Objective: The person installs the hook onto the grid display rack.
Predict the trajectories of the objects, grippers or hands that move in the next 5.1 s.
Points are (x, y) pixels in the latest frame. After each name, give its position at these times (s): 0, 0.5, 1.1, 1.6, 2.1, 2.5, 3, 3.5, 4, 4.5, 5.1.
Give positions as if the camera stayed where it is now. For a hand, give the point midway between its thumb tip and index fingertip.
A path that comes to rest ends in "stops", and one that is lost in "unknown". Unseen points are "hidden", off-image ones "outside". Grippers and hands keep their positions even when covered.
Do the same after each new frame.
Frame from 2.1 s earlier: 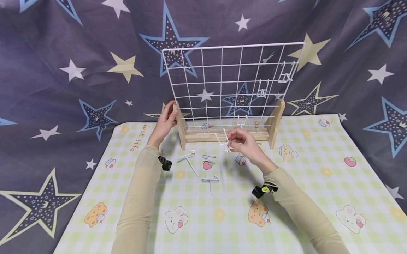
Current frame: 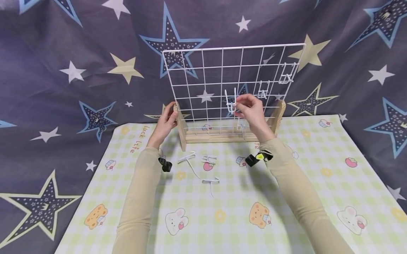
left hand: (171, 107) (171, 107) (172, 106) (172, 107) (167, 110) (167, 119) (172, 132) (173, 142) (180, 146) (192, 149) (201, 154)
right hand: (230, 103) (228, 109) (232, 115) (238, 119) (244, 123) (253, 123) (265, 125) (281, 119) (280, 107) (276, 103) (276, 102)

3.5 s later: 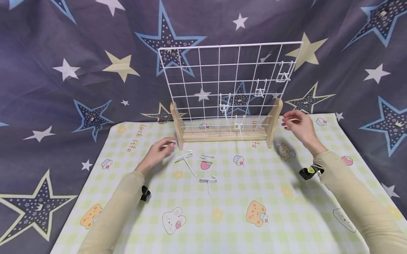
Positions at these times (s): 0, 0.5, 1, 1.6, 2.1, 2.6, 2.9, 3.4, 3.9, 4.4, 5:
short white metal display hook: (206, 158) (206, 158) (206, 158) (206, 158) (206, 158) (207, 158) (206, 161) (205, 158) (207, 151) (207, 141) (207, 127)
left hand: (170, 141) (177, 145) (190, 148) (198, 153) (201, 151) (199, 153) (198, 154) (199, 152) (200, 147) (200, 140) (198, 124)
right hand: (278, 118) (278, 105) (273, 102) stops

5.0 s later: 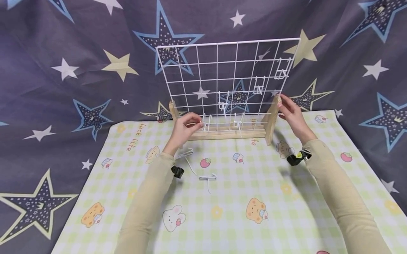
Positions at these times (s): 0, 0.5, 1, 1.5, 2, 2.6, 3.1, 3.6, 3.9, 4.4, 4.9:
short white metal display hook: (206, 125) (201, 117) (194, 111) (191, 95) (189, 86) (191, 91) stops
left hand: (197, 122) (193, 113) (187, 108) (183, 95) (182, 87) (185, 95) (189, 98) (188, 98) (188, 98) (175, 124) (177, 145)

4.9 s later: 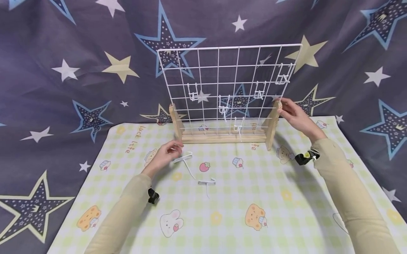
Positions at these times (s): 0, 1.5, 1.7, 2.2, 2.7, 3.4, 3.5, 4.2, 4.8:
long white metal display hook: (184, 161) (184, 160) (184, 160) (185, 156) (185, 157) (189, 153) (189, 152) (195, 143) (200, 136)
left hand: (176, 148) (178, 156) (178, 155) (177, 152) (178, 152) (181, 149) (181, 148) (187, 139) (191, 134)

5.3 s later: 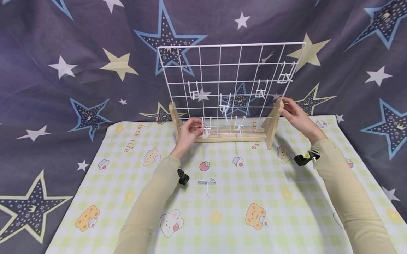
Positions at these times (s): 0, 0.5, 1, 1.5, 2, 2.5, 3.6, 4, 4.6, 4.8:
left hand: (198, 126) (203, 123) (202, 123) (201, 128) (199, 128) (195, 135) (193, 161) (199, 170) (205, 179) (204, 178)

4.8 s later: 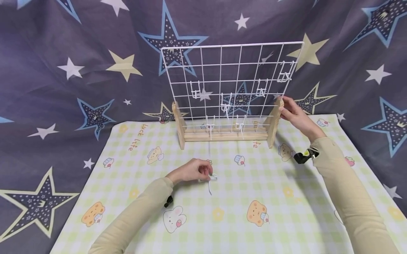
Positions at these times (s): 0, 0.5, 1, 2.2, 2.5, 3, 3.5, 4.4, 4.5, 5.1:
white metal display hook: (209, 179) (208, 177) (205, 172) (201, 152) (197, 148) (194, 134) (189, 129) (181, 101) (181, 99) (176, 86)
left hand: (206, 176) (204, 172) (201, 168) (193, 147) (190, 142) (186, 132) (180, 127) (172, 99) (172, 97) (168, 84)

